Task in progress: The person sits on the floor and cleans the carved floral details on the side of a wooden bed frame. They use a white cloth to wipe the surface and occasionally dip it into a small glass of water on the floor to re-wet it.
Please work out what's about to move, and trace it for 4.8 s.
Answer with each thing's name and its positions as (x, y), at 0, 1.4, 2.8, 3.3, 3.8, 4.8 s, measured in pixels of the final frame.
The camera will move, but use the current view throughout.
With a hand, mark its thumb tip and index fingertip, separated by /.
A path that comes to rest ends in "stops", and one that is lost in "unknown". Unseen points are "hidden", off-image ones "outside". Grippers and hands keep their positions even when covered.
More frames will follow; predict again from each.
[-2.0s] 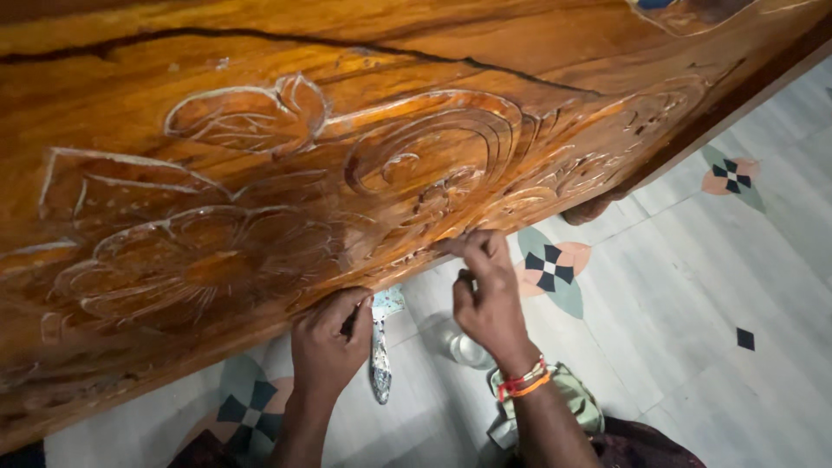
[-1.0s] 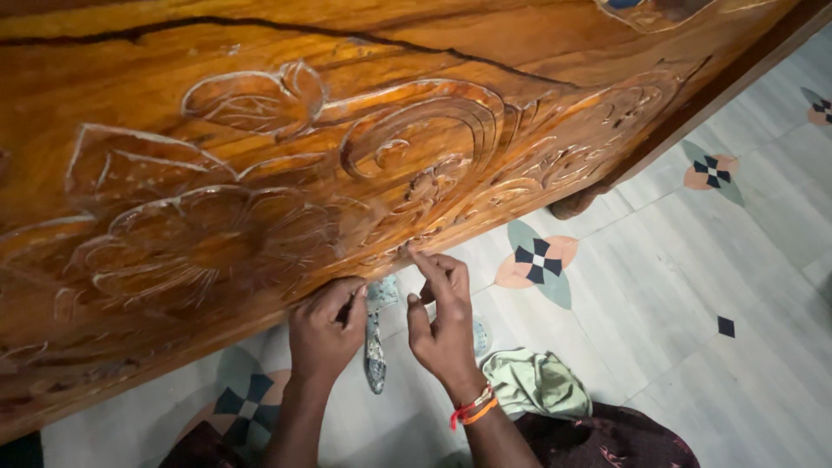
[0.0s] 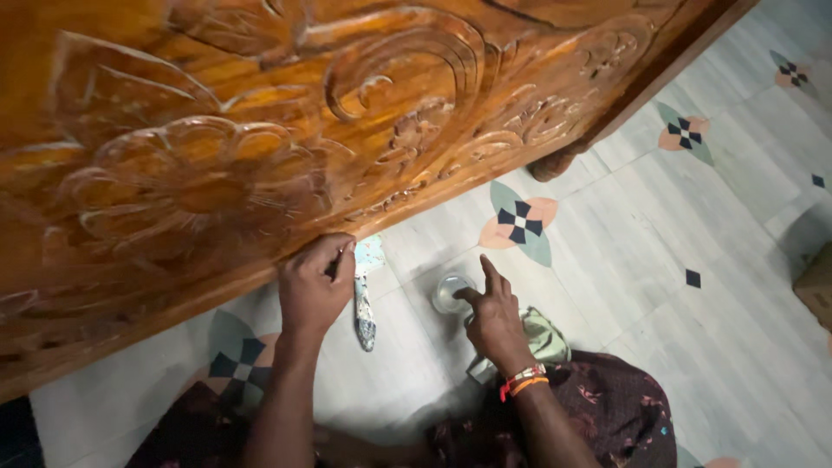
pale greenish-white cloth: (541, 341) (541, 341) (493, 394) (364, 301) (350, 303) (367, 252)
left hand: (349, 245)/(348, 241) (350, 250)/(349, 244) (345, 259)/(343, 247) (320, 253)/(322, 246) stops
right hand: (484, 320)/(458, 295) (433, 230)/(409, 194) (492, 410)/(499, 397) (416, 234)/(426, 227) (384, 245)/(383, 225) (401, 215)/(407, 208)

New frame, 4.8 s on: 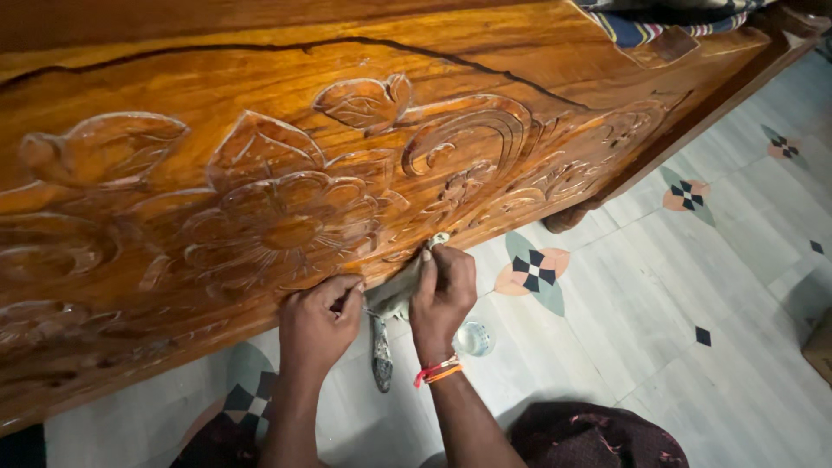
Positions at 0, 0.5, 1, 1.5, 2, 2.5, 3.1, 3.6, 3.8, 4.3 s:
pale greenish-white cloth: (403, 289) (401, 297) (402, 300) (388, 301) (389, 303) (387, 303) (377, 303) (382, 302) (383, 300) (391, 303)
right hand: (432, 255)/(438, 249) (433, 256)/(438, 248) (439, 249)/(440, 245) (419, 262)/(424, 247) (417, 268)/(413, 259) (414, 261)/(423, 251) (399, 266)/(403, 265) (404, 266)/(408, 266) (406, 264)/(410, 264) (421, 267)/(424, 266)

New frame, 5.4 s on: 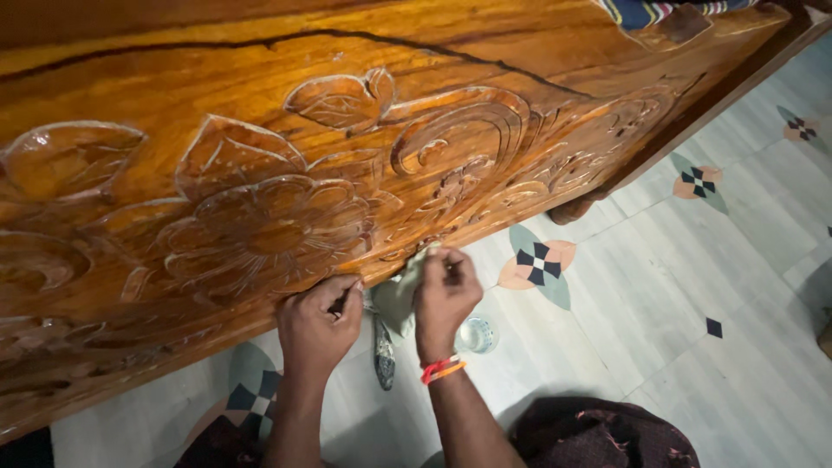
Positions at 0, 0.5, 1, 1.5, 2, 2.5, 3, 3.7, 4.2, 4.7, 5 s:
pale greenish-white cloth: (399, 294) (395, 296) (402, 291) (408, 287) (423, 287) (410, 347) (510, 433) (512, 407) (525, 403) (493, 413) (471, 399)
small clear glass of water: (476, 335) (476, 335) (476, 335) (476, 335) (476, 335) (476, 335) (476, 335) (529, 306) (533, 297) (537, 287) (537, 287)
left hand: (358, 286)/(356, 280) (355, 286)/(353, 281) (356, 284)/(353, 277) (356, 284)/(354, 278) (354, 282)/(351, 276) (385, 291)/(386, 281) (496, 379)/(486, 311) (542, 321)/(539, 289) (569, 321)/(570, 272) (519, 354)/(522, 357) (485, 376)/(481, 363)
right hand: (434, 253)/(433, 251) (426, 256)/(425, 257) (443, 239)/(446, 239) (449, 234)/(449, 234) (459, 219)/(461, 218) (419, 320)/(417, 317) (525, 405)/(525, 404) (514, 395)/(514, 385) (527, 388)/(529, 377) (527, 383)/(522, 363) (512, 370)/(505, 351)

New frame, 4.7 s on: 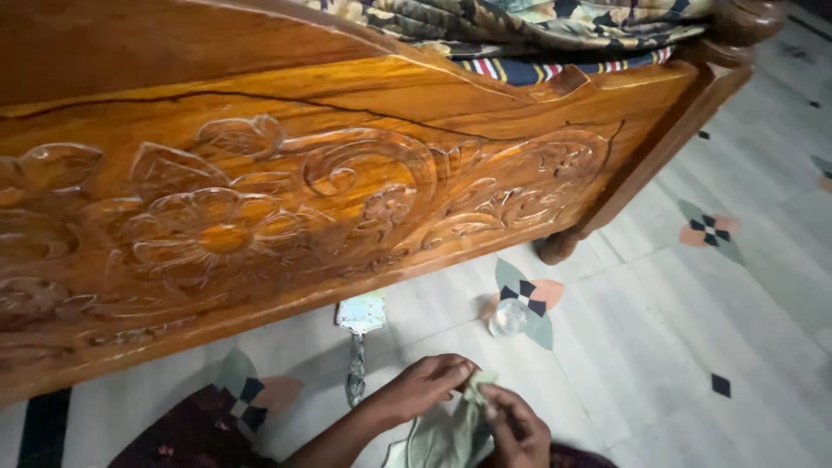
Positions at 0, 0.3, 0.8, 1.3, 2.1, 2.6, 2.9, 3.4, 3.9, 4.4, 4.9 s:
pale greenish-white cloth: (449, 432) (412, 403) (369, 407) (405, 335) (399, 287) (399, 285) (395, 289) (397, 298) (396, 301) (401, 291) (391, 304)
left hand: (466, 370)/(474, 377) (421, 381)/(421, 370) (400, 357)/(400, 357) (346, 302)/(345, 296) (338, 294)/(340, 290) stops
right hand: (491, 411)/(488, 391) (455, 383)/(450, 366) (406, 379)/(409, 376) (449, 292)/(440, 282) (413, 265)/(413, 258) (417, 264)/(414, 255) (411, 268)/(406, 256) (419, 262)/(421, 257) (421, 255)/(421, 251) stops

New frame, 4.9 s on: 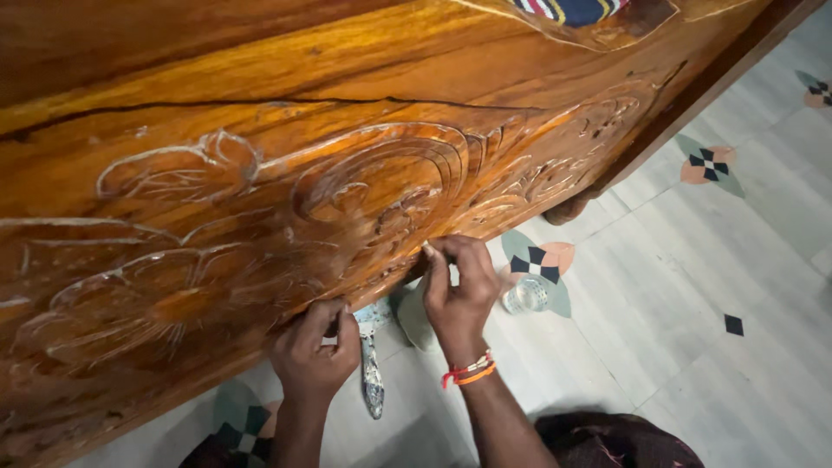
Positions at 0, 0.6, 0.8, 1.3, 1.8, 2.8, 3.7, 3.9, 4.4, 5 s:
pale greenish-white cloth: (413, 315) (411, 303) (401, 304) (390, 306) (371, 317) (396, 312) (355, 375) (397, 341) (459, 297) (436, 301)
left hand: (342, 306)/(341, 306) (342, 308)/(342, 303) (344, 307)/(342, 307) (341, 306)/(343, 308) (345, 306)/(346, 304) (346, 306)/(347, 310) (327, 325)/(327, 331) (325, 323)/(323, 327) (358, 310)/(351, 316) (360, 308)/(354, 309)
right hand: (437, 248)/(441, 245) (437, 253)/(440, 253) (419, 268)/(420, 271) (408, 277)/(410, 282) (388, 293)/(393, 289) (417, 301)/(408, 281) (346, 344)/(338, 321) (426, 293)/(412, 275) (494, 234)/(494, 234) (480, 239)/(478, 242)

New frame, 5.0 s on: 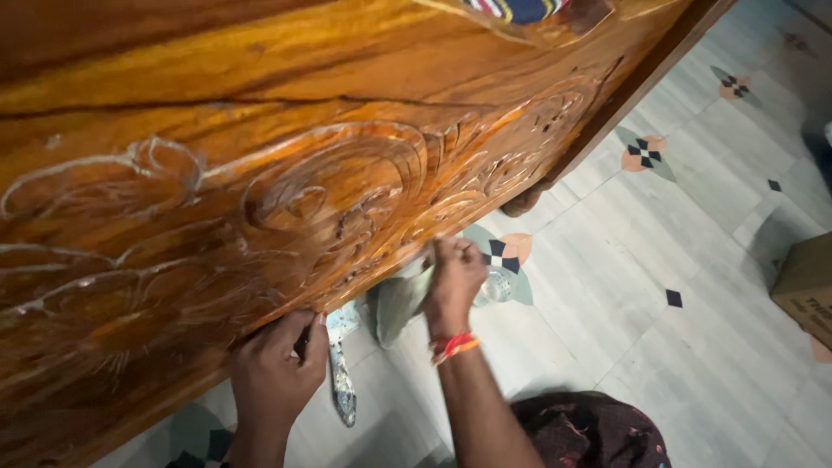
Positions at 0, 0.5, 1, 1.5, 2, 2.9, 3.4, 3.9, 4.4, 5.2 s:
pale greenish-white cloth: (400, 303) (419, 290) (404, 310) (451, 284) (455, 278) (423, 414) (406, 369) (393, 297) (377, 338) (436, 283)
left hand: (320, 318)/(314, 319) (321, 317)/(317, 318) (325, 320)/(318, 323) (327, 318)/(322, 323) (329, 317)/(324, 322) (415, 382)/(415, 374) (329, 338)/(323, 338) (400, 292)/(401, 280) (427, 264)/(427, 250) (417, 264)/(418, 239)
right hand: (440, 238)/(438, 240) (481, 213)/(482, 215) (461, 231)/(460, 233) (485, 211)/(482, 223) (499, 208)/(496, 214) (434, 391)/(427, 381) (473, 378)/(467, 370) (468, 385)/(464, 383) (458, 393)/(456, 392) (457, 395)/(455, 393)

